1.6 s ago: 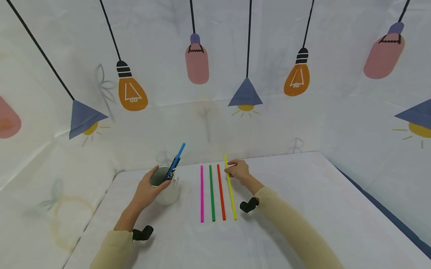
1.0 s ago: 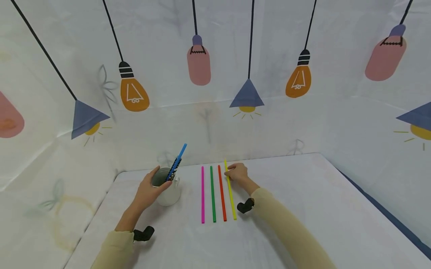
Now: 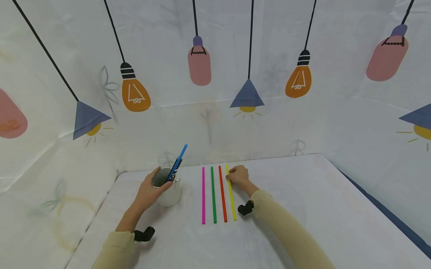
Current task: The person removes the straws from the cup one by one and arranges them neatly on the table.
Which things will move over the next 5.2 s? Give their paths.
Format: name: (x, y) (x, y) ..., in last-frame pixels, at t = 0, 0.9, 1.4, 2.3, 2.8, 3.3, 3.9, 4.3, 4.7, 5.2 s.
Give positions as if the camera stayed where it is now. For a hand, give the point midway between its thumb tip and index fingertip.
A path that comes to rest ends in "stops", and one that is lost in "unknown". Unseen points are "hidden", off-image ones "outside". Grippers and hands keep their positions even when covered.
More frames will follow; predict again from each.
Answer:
blue straw: (176, 166) (176, 166) (176, 166) (176, 166) (178, 168) (181, 165) (204, 143) (231, 156) (241, 171) (245, 187)
right hand: (229, 176) (230, 177) (229, 177) (194, 162) (180, 158) (188, 153) (224, 124) (238, 128) (241, 145) (240, 162)

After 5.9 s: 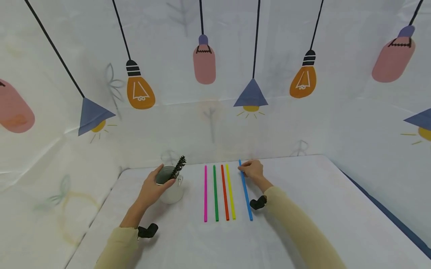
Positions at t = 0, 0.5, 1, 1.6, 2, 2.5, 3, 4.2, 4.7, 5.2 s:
right hand: (242, 169) (237, 171) (236, 171) (236, 171) (236, 172) (236, 172) (240, 172) (187, 171) (179, 173) (177, 174)

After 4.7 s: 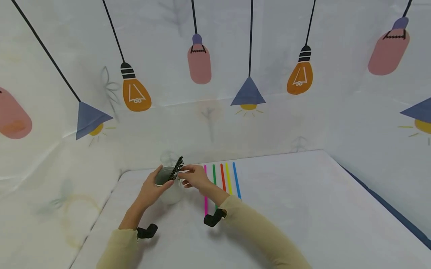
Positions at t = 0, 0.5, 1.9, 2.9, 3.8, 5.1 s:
thin black patterned straw: hidden (175, 171) (222, 163) (250, 172) (246, 181) (245, 182)
right hand: (177, 174) (175, 175) (225, 153) (248, 160) (244, 171) (243, 175)

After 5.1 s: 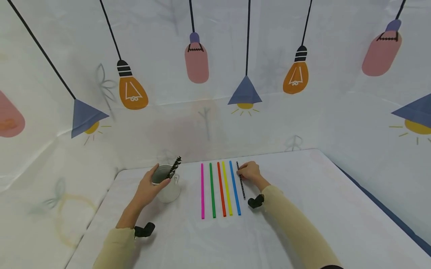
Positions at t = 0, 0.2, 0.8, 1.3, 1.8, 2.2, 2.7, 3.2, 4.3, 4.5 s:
right hand: (240, 173) (240, 172) (239, 172) (240, 172) (239, 172) (239, 171) (212, 166) (185, 168) (177, 165) unknown

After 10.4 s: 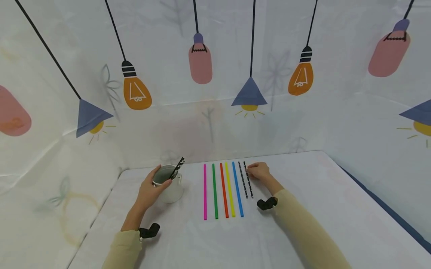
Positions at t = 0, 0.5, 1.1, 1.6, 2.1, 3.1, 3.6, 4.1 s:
thin black patterned straw: hidden hidden hidden hidden (172, 178) (177, 175) (209, 176) (242, 176)
right hand: (249, 171) (222, 175) (186, 179) (174, 176) (171, 178) (181, 176) (207, 162) (239, 153)

